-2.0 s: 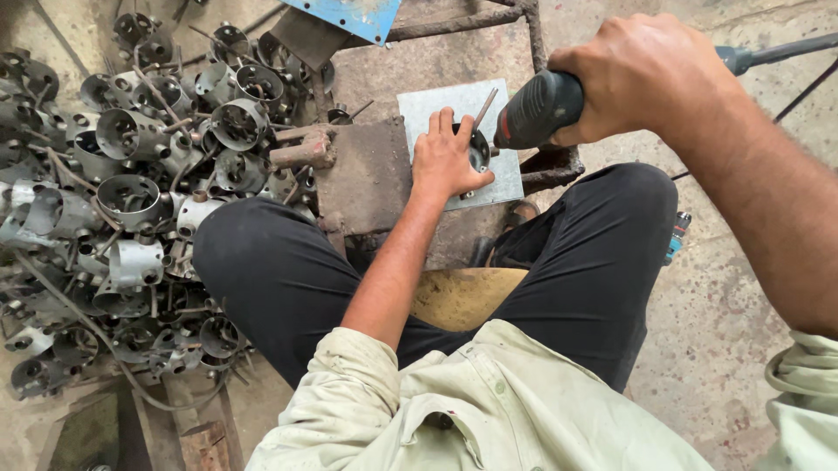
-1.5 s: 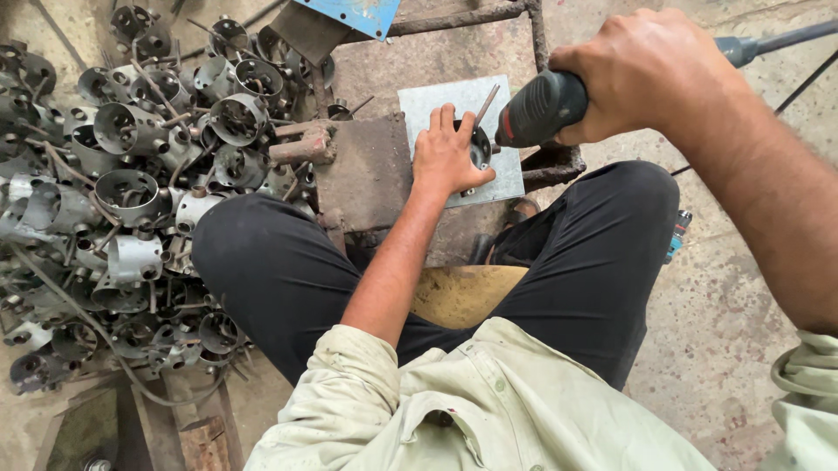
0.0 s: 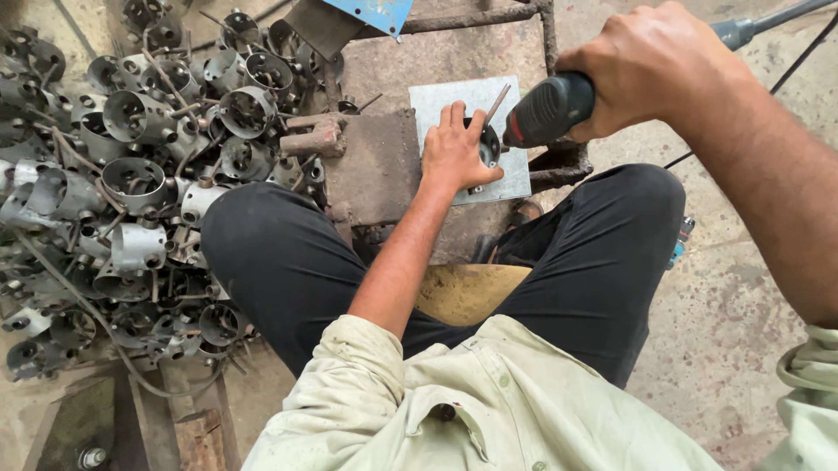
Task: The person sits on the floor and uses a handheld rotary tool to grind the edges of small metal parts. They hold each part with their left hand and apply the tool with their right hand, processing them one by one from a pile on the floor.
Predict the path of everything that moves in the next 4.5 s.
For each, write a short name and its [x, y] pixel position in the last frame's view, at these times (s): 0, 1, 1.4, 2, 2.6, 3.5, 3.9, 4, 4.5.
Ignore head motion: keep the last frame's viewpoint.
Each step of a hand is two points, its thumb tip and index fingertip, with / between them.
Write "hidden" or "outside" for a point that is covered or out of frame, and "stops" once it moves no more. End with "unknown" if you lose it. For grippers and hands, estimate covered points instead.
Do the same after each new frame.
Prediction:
dark corded electric drill: [557, 106] [554, 105] [559, 109] [559, 110] [562, 106] [595, 81] [603, 105] [591, 111] [549, 138]
left hand: [493, 170]/[478, 113] [494, 171]/[478, 113] [495, 170]/[478, 113] [495, 172]/[478, 114] [493, 169]/[482, 112] [492, 171]/[481, 113] [494, 172]/[480, 113] [496, 171]/[480, 117] [447, 115]/[448, 107]
right hand: [578, 124]/[578, 78] [572, 123]/[577, 76] [608, 139]/[552, 71] [621, 121]/[558, 66] [608, 128]/[565, 65] [633, 112]/[604, 40] [638, 135]/[633, 75] [616, 145]/[617, 98] [574, 173]/[560, 141]

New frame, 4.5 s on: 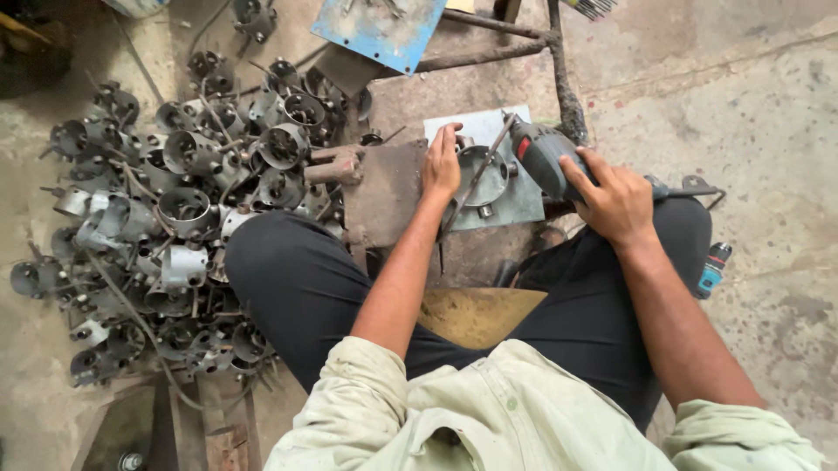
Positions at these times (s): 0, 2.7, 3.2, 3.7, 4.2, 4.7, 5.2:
dark corded electric drill: [553, 162] hidden hidden hidden [564, 146] [584, 135] [591, 133]
metal collar with cross rod: [479, 175] [261, 408] [293, 434] [293, 434] hidden hidden hidden
metal collar with cross rod: hidden [82, 399] [82, 399] [158, 381] [256, 213] [535, 118] [594, 94]
left hand: [457, 139]/[459, 131] [322, 346]/[303, 340] [281, 306]/[257, 309] [243, 342]/[236, 341] [267, 211]/[268, 199] [471, 116]/[473, 109] [520, 140]/[506, 102]

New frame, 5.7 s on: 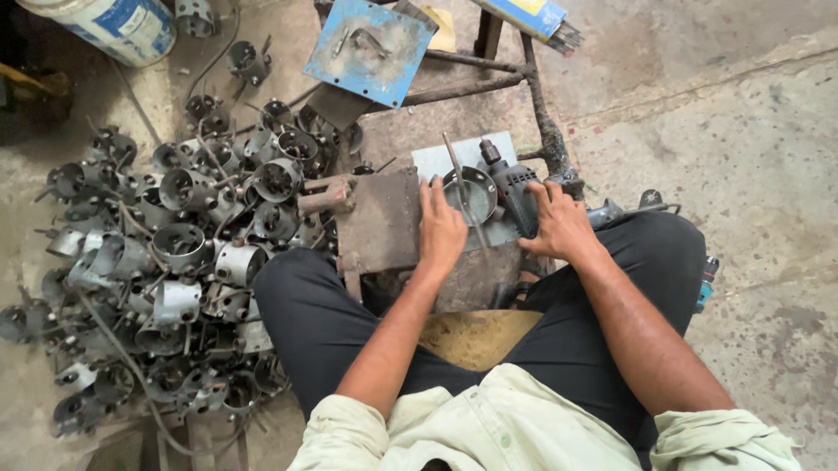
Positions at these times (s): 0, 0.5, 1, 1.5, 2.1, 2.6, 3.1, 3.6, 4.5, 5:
dark corded electric drill: [520, 196] [519, 203] [510, 204] [510, 204] [510, 204] [510, 204] [504, 203] [510, 178] [557, 204] [548, 196]
metal collar with cross rod: [469, 198] [466, 206] [458, 211] [459, 208] [458, 205] [452, 202] [455, 199] [451, 200] [452, 187] [452, 187]
left hand: [458, 205]/[441, 174] [449, 191]/[450, 172] [451, 173]/[446, 169] [447, 176]/[450, 152] [440, 194]/[437, 183] [439, 194]/[437, 177] [452, 195]/[443, 169] [492, 200]/[475, 168] [538, 179]/[548, 184] [534, 179]/[548, 181]
right hand: [521, 245]/[529, 187] [516, 249]/[523, 191] [502, 236]/[518, 196] [483, 218]/[487, 204] [469, 145]/[474, 147] [459, 171]/[462, 171] [522, 259]/[508, 185] [541, 208]/[533, 157] [596, 244]/[616, 197] [594, 228]/[602, 171]

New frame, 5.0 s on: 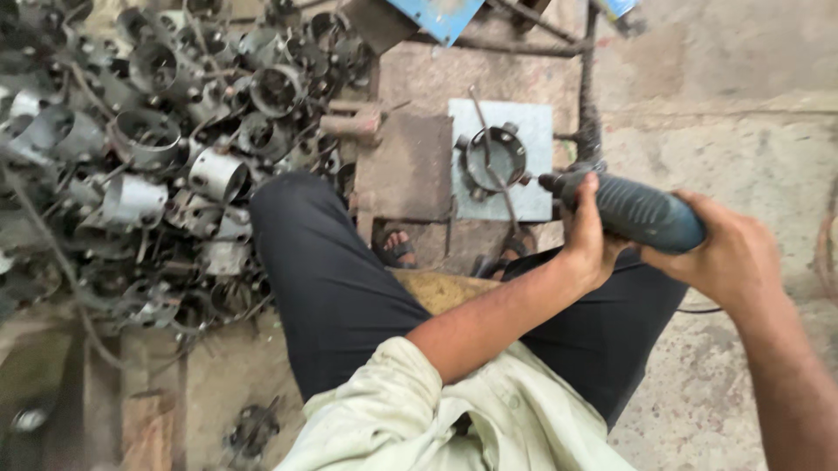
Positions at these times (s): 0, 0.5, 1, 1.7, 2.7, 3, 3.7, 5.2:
dark corded electric drill: [631, 212] [636, 208] [635, 151] [622, 149] [620, 155] [618, 155] [624, 156] [616, 160]
left hand: [586, 178]/[588, 181] [582, 175]/[603, 185] [512, 194]/[512, 119] stops
right hand: [641, 249]/[670, 194] [638, 247]/[663, 186] [645, 189]/[644, 129] [632, 184]/[639, 139] [639, 184]/[640, 139] [636, 186]/[639, 138] [632, 185]/[635, 135] [633, 187]/[631, 137]

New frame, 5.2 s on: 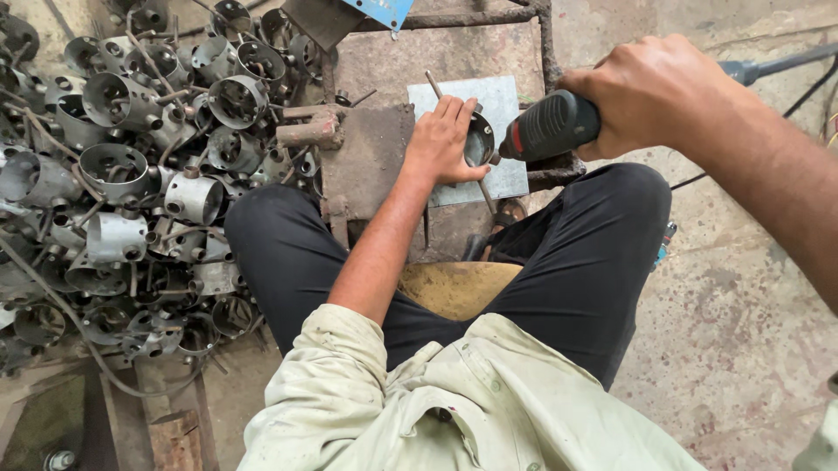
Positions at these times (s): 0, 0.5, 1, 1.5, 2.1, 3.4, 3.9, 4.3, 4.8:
dark corded electric drill: [553, 126] [547, 130] [544, 135] [553, 119] [547, 115] [552, 111] [560, 74] [550, 77] [557, 76]
metal collar with cross rod: [467, 140] [468, 136] [467, 136] [468, 133] [468, 130] [465, 127] [463, 114] stops
left hand: [485, 169]/[469, 100] [482, 166]/[472, 95] [479, 167]/[478, 97] [481, 159]/[476, 89] [480, 161]/[479, 91] [480, 155]/[472, 86] [489, 135]/[452, 69] stops
right hand: [589, 147]/[579, 95] [592, 142]/[566, 98] [591, 138]/[555, 96] [596, 128]/[577, 81] [590, 126]/[571, 84] [596, 143]/[574, 64] [581, 108]/[605, 46] [573, 110]/[595, 52] [578, 107]/[587, 48]

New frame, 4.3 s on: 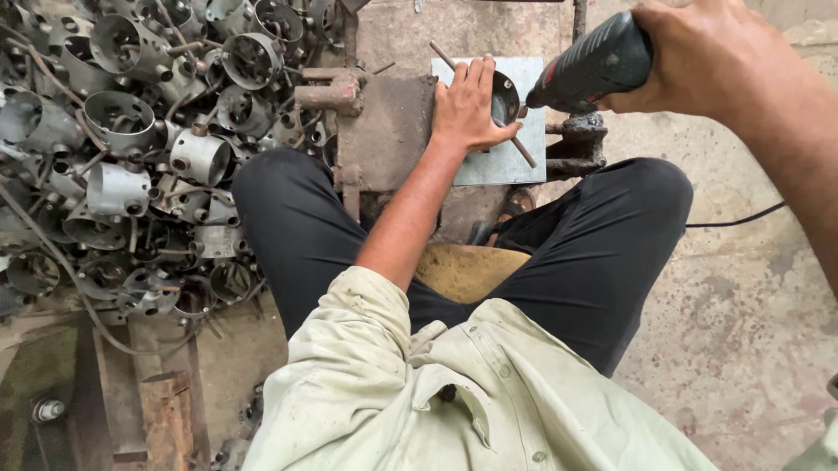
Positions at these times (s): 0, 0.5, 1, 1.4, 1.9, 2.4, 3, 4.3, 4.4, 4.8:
dark corded electric drill: [593, 65] [602, 64] [628, 55] [618, 73] [615, 108] [619, 113] [617, 97] [585, 93] stops
left hand: [516, 129]/[483, 57] [514, 130]/[485, 59] [513, 130]/[485, 59] [513, 133]/[488, 61] [509, 144]/[511, 66] [594, 126]/[603, 68] [595, 132]/[606, 63] [502, 91]/[491, 77] [490, 94]/[490, 78] [485, 97]/[491, 79]
right hand: [613, 101]/[643, 42] [620, 98]/[637, 37] [646, 95]/[657, 20] [645, 113]/[668, 50] [644, 145]/[654, 68] [636, 148]/[650, 79] [634, 137]/[653, 59] [611, 129]/[617, 62] [609, 129]/[621, 60] [616, 127]/[616, 63]

